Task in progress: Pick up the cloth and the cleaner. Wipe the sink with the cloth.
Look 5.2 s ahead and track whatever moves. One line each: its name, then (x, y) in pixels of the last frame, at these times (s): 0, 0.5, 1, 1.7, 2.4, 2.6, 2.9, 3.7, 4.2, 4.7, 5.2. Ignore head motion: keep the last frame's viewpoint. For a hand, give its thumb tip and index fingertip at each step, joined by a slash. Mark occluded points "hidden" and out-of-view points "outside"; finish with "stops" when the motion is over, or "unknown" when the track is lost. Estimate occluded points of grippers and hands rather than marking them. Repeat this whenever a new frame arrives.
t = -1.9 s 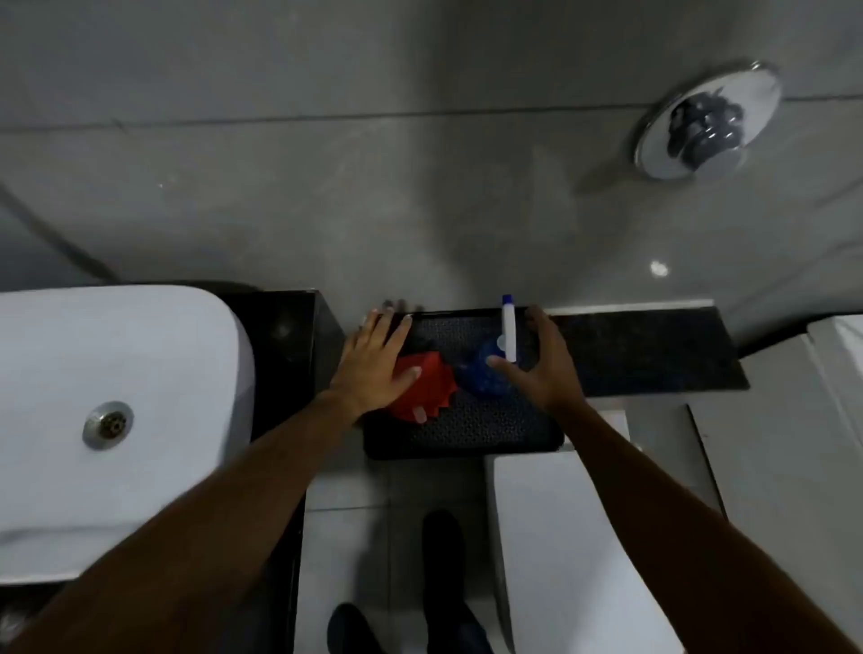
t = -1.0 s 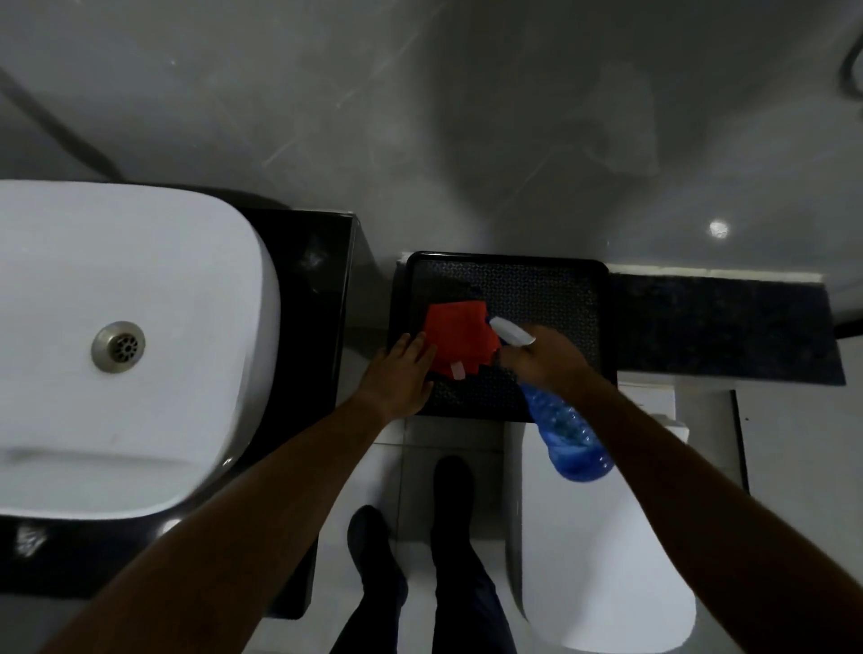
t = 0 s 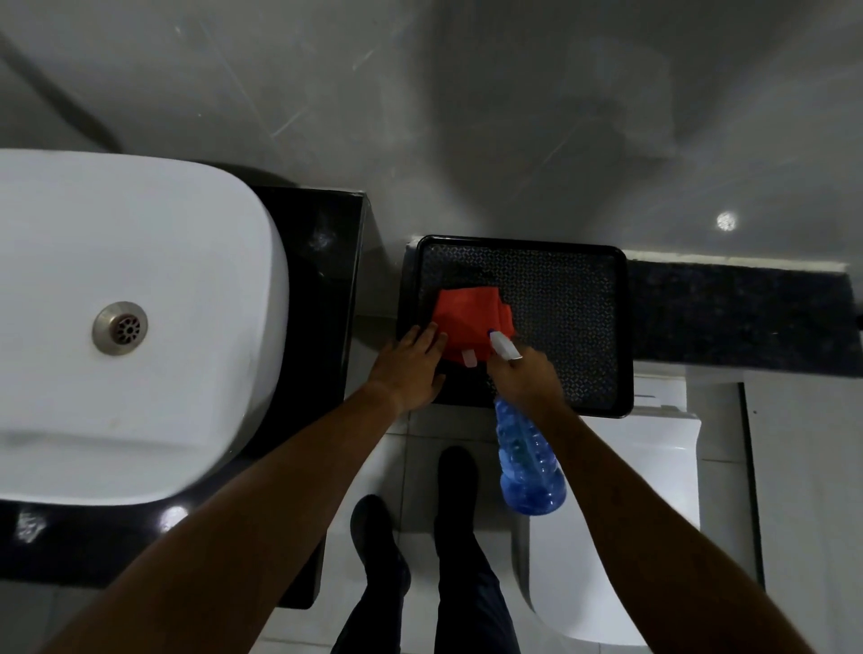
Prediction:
red cloth: (472, 322) (472, 322) (472, 322) (474, 324) (452, 284) (425, 239) (343, 252) (317, 200) (343, 248) (305, 487) (309, 543)
blue spray bottle: (525, 436) (520, 424) (574, 357) (570, 302) (580, 296) stops
left hand: (444, 374)/(441, 330) (443, 373)/(442, 330) (453, 352)/(444, 331) (456, 320)/(440, 293) (428, 266)/(438, 259) (377, 216)/(391, 194) (240, 154)/(225, 124) (247, 176)/(214, 127) (265, 223)/(230, 166) (195, 424)/(190, 359) (211, 444)/(207, 374)
right hand: (494, 357)/(499, 370) (490, 345)/(496, 351) (577, 293)/(571, 285) (567, 263)/(597, 239) (483, 265)/(460, 267) (436, 233)/(437, 211) (327, 302)/(319, 283) (292, 250)/(266, 202) (320, 282)/(304, 246) (279, 546)/(269, 504) (280, 581)/(308, 526)

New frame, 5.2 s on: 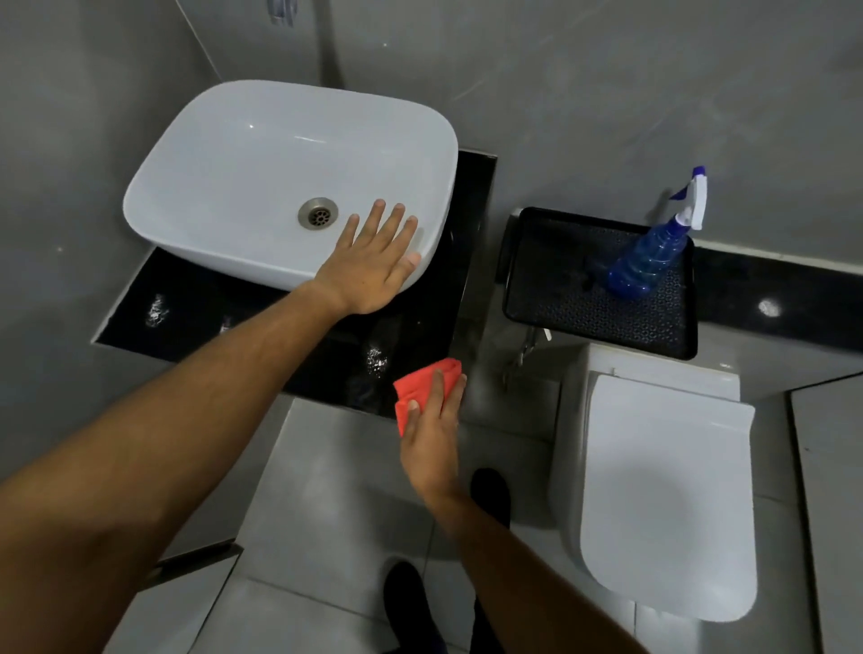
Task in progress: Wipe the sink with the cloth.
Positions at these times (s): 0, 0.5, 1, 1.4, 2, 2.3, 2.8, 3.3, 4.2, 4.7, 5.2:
red cloth: (427, 391) (475, 195) (477, 194) (418, 361) (391, 389) (383, 336) (378, 366) (314, 352) (146, 251) (157, 273) (240, 311)
left hand: (410, 255)/(409, 218) (431, 234)/(423, 199) (431, 234)/(424, 201) (413, 224)/(411, 190) (424, 421)/(410, 383) (412, 347)/(395, 312) (403, 403)/(404, 357) (334, 377)/(341, 344) (193, 265)/(190, 236) (190, 277)/(170, 249) (271, 309)/(245, 283)
right hand: (412, 399)/(434, 371) (465, 204)/(484, 181) (449, 228)/(443, 192) (392, 391)/(394, 354) (443, 317)/(455, 291) (404, 229)/(410, 204) (333, 246)/(353, 228) (257, 245)/(274, 213) (205, 234)/(228, 196) (200, 232)/(226, 194) (275, 233)/(280, 202)

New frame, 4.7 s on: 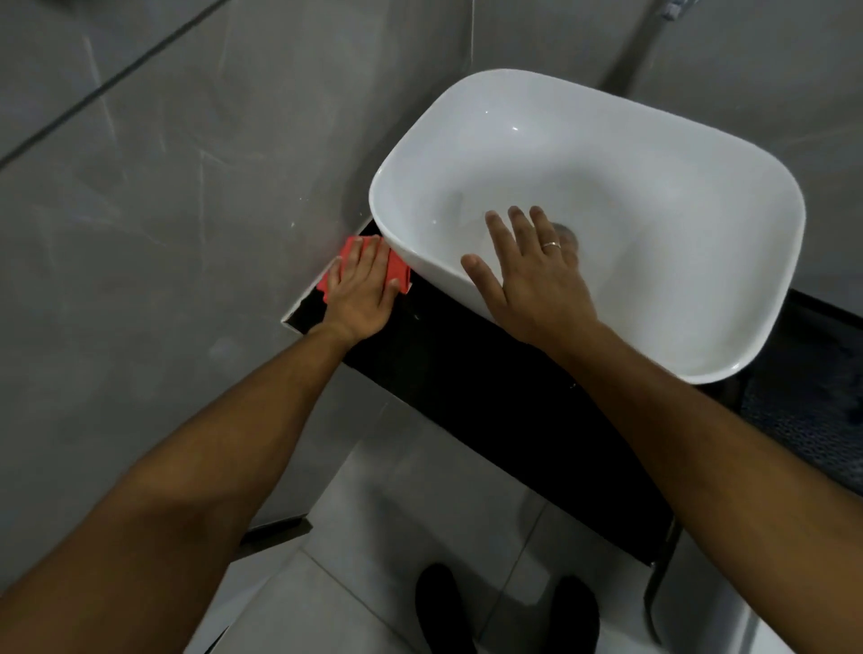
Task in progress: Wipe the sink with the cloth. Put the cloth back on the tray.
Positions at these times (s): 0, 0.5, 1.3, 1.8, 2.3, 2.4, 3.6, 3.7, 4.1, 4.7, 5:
red cloth: (364, 267) (442, 336) (587, 408) (635, 470) (464, 406) (414, 387) (522, 454) (572, 485) (683, 536) outside outside
left hand: (396, 280)/(382, 242) (478, 345)/(454, 304) (624, 423)/(612, 375) (681, 519)/(672, 483) (479, 441)/(494, 406) (428, 419)/(442, 382) (523, 478)/(562, 470) (570, 509)/(613, 506) (694, 571)/(737, 557) outside outside/(856, 370)
right hand: (470, 256)/(493, 210) (567, 283)/(567, 239) (642, 296)/(655, 252) (640, 294)/(641, 259) (521, 302)/(534, 250) (511, 294)/(528, 238) (580, 296)/(600, 237) (618, 295)/(637, 239) (789, 326)/(787, 275) outside outside

